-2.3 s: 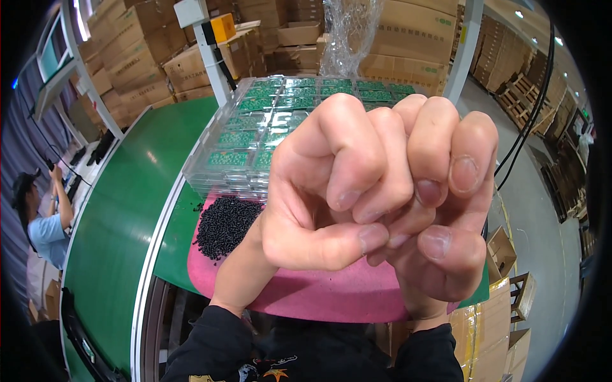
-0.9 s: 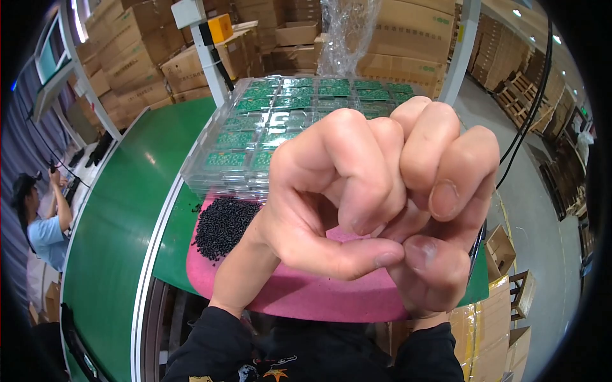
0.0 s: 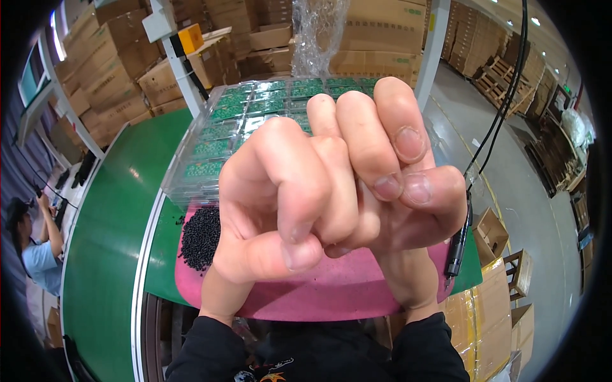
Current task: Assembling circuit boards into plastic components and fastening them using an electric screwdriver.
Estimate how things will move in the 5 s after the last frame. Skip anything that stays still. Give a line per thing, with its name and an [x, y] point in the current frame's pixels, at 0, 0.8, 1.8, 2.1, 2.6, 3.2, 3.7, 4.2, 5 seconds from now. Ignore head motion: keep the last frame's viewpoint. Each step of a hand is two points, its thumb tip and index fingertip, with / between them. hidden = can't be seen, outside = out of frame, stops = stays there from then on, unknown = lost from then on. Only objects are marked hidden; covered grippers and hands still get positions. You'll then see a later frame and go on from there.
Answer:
left hand: [318, 262]/[283, 230] [286, 252]/[276, 216] [286, 246]/[284, 219] [290, 249]/[284, 214] [337, 202]/[311, 166] [333, 216]/[325, 179] [349, 214]/[334, 187] [334, 204]/[322, 178] [316, 214]/[299, 184]
right hand: [416, 185]/[404, 142] [414, 192]/[389, 100] [403, 174]/[388, 121] [404, 183]/[387, 127] [354, 223]/[388, 148] [331, 252]/[384, 165] [309, 263]/[385, 189] [292, 232]/[366, 210] [278, 220]/[365, 206]

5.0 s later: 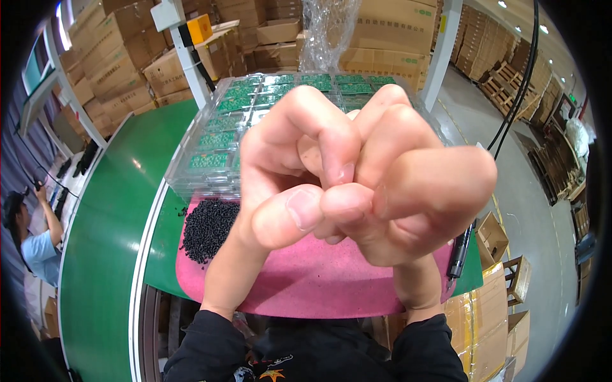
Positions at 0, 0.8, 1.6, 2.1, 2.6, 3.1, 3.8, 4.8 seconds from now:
left hand: [336, 209]/[320, 177] [367, 226]/[331, 234] [354, 238]/[338, 236] [355, 235]/[351, 246] [353, 230]/[358, 235] [347, 226]/[353, 231] [344, 229]/[356, 235] [340, 228]/[340, 234]
right hand: [300, 213]/[385, 203] [351, 222]/[389, 210] [358, 221]/[392, 217] [366, 237]/[394, 227] [372, 220]/[393, 216] [371, 222]/[396, 212] [369, 225]/[395, 218] [361, 215]/[390, 211]

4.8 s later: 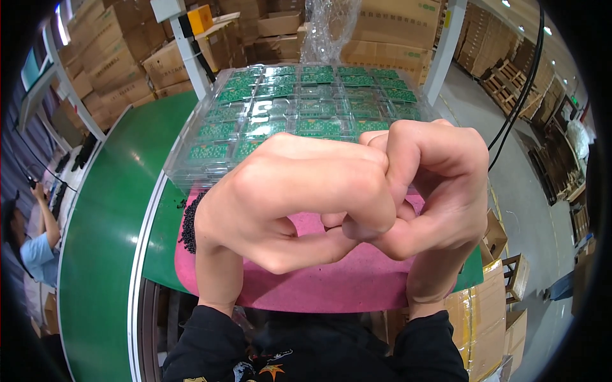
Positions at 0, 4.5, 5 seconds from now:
right hand: [369, 207]/[401, 204] [401, 193]/[406, 160] [396, 189]/[397, 146]

